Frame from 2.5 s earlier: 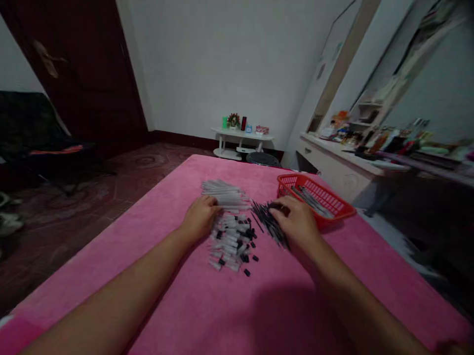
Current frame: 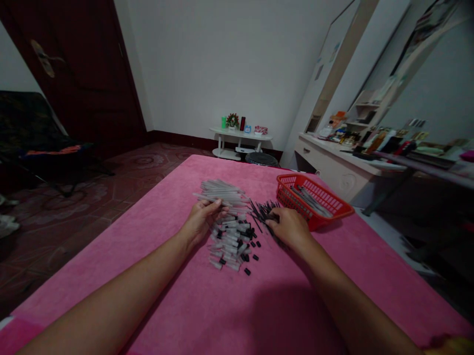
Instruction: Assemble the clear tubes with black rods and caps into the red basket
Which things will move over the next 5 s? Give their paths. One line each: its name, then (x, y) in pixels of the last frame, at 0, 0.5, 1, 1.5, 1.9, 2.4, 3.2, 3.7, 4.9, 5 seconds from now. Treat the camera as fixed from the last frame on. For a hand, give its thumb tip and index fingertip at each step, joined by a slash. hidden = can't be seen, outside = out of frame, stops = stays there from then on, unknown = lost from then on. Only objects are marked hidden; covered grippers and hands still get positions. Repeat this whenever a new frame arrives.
clear pen tube: (215, 202) (215, 203) (216, 203) (215, 202) (217, 205) (218, 207) (217, 206) (222, 208) stops
small black end cap: hidden hidden hidden hidden hidden hidden (252, 229) (244, 220) (248, 215) (247, 215)
left hand: (222, 201)/(222, 202) (223, 203)/(222, 202) (220, 201)/(219, 203) (221, 201)/(219, 203) (226, 204)/(225, 207) (230, 207)/(228, 208) (226, 204)/(225, 206) (234, 211)/(232, 209) (237, 216)/(234, 210) (238, 216)/(234, 211)
right hand: (269, 221)/(269, 220) (265, 228)/(266, 229) (255, 226)/(252, 228) (255, 227)/(252, 228) (258, 223)/(253, 225) (256, 211)/(255, 207) (259, 229)/(259, 232) (247, 222)/(246, 219) (249, 213)/(248, 223) (248, 214)/(248, 222)

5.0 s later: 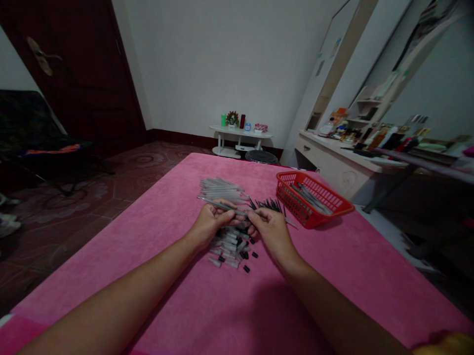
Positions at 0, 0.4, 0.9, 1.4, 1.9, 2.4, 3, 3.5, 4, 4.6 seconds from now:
clear pen tube: (224, 206) (224, 206) (224, 206) (223, 206) (224, 205) (223, 207) (215, 194) (230, 208) (235, 212) (234, 212)
small black end cap: (247, 213) (246, 213) (248, 213) (247, 213) (246, 212) (246, 215) (228, 214) (214, 213) stops
clear pen cap: hidden hidden hidden hidden hidden hidden (242, 238) (267, 206) (263, 209) (261, 210)
left hand: (237, 214)/(233, 209) (236, 213)/(233, 208) (236, 212)/(232, 208) (235, 213)/(233, 208) (235, 212)/(233, 208) (236, 214)/(233, 209) (221, 198)/(224, 188) (233, 212)/(237, 207) (234, 215)/(241, 213) (235, 214)/(233, 226)
right hand: (248, 212)/(247, 220) (247, 215)/(247, 225) (248, 212)/(246, 226) (247, 212)/(248, 227) (247, 213)/(248, 222) (246, 212)/(246, 227) (244, 250)/(239, 242) (266, 209)/(264, 206) (263, 211)/(261, 207) (263, 210)/(260, 208)

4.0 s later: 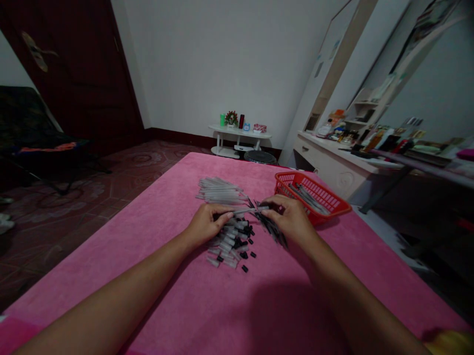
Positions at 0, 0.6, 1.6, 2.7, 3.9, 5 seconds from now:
clear pen tube: (233, 212) (232, 212) (235, 217) (314, 184) (222, 215) hidden
small black end cap: (216, 216) (215, 215) (215, 218) hidden (193, 210) hidden
clear pen cap: (261, 209) (259, 210) (257, 217) (331, 188) (253, 220) hidden
left hand: (233, 215)/(239, 213) (234, 214)/(231, 226) (231, 219)/(238, 217) (219, 208)/(225, 204) (226, 199)/(221, 226) (214, 211)/(218, 210)
right hand: (261, 211)/(260, 207) (262, 210)/(259, 208) (258, 217)/(254, 218) (328, 187)/(329, 185) (250, 223)/(248, 220) (289, 197)/(286, 196)

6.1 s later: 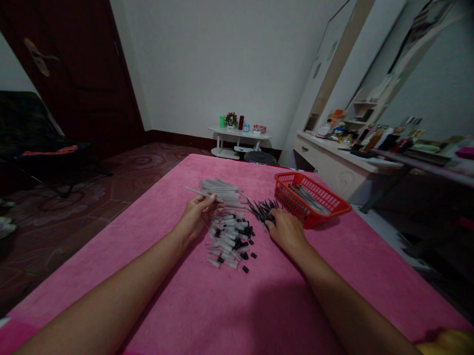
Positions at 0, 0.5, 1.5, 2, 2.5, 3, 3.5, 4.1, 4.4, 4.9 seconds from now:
clear pen tube: (203, 194) (206, 197) (214, 202) (206, 194) (214, 202) (220, 205) stops
small black end cap: hidden hidden hidden hidden (247, 231) (248, 219) (251, 213) (250, 214) (247, 218) (243, 221)
left hand: (217, 197)/(215, 197) (217, 198)/(215, 199) (229, 206)/(226, 205) (208, 194)/(208, 192) (224, 202)/(223, 203) (234, 210)/(232, 210) (233, 209)/(232, 209) (232, 209)/(234, 209) (233, 210)/(233, 209) (236, 212)/(234, 211)
right hand: (269, 221)/(271, 220) (254, 221)/(250, 219) (257, 219)/(253, 220) (254, 224)/(256, 226) (249, 233)/(250, 234) (248, 220)/(247, 217) (254, 214)/(251, 213) (251, 214)/(252, 214) (247, 219)/(250, 215) (245, 222)/(248, 217)

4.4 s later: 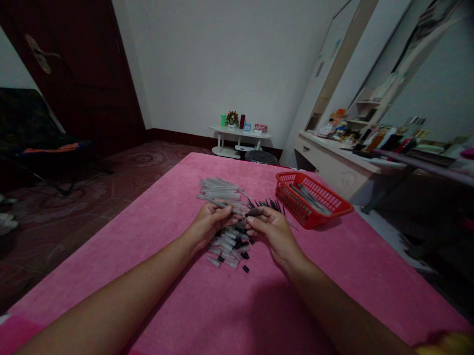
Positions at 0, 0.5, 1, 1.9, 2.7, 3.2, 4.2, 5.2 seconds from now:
clear pen tube: (221, 204) (222, 206) (224, 208) (223, 207) (223, 207) (211, 191) (224, 200) (234, 210)
small black end cap: (247, 217) (244, 220) (247, 215) (246, 213) (247, 216) (233, 213) (210, 208) (217, 216)
left hand: (234, 209)/(233, 208) (236, 211)/(234, 210) (240, 216)/(238, 213) (239, 214)/(237, 210) (242, 217)/(238, 215) (218, 196)/(219, 190) (224, 203)/(227, 203) (234, 214)/(239, 215)
right hand: (248, 218)/(250, 215) (246, 221)/(248, 216) (248, 217)/(248, 219) (247, 216)/(249, 221) (246, 217)/(247, 229) (248, 251)/(245, 244) (245, 248)/(245, 247) (264, 205)/(267, 205)

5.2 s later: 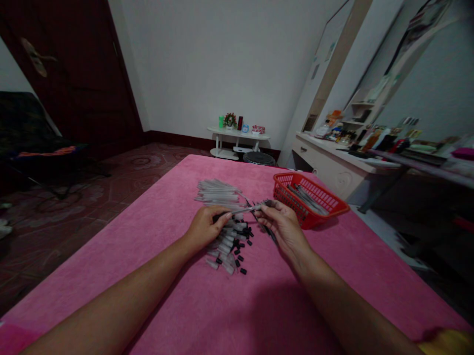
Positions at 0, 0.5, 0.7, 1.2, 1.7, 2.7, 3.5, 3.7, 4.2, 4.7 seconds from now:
clear pen tube: (232, 212) (232, 211) (232, 212) (234, 216) (235, 219) (298, 191) hidden hidden hidden hidden
clear pen cap: (258, 207) (257, 207) (258, 210) (255, 213) (256, 219) hidden hidden hidden hidden hidden
left hand: (232, 216)/(237, 217) (231, 215)/(237, 217) (232, 215)/(237, 216) (233, 219)/(238, 219) (232, 220)/(237, 219) (216, 212)/(225, 210) (216, 212)/(220, 210) (216, 212)/(217, 212) (214, 214)/(218, 213) (214, 200)/(213, 199)
right hand: (261, 206)/(265, 206) (260, 211)/(257, 208) (261, 212)/(258, 207) (260, 214)/(255, 212) (258, 219)/(254, 217) (306, 190)/(306, 186) (266, 223)/(269, 222) (266, 224)/(269, 223) (266, 224)/(269, 224) (267, 218)/(268, 221)

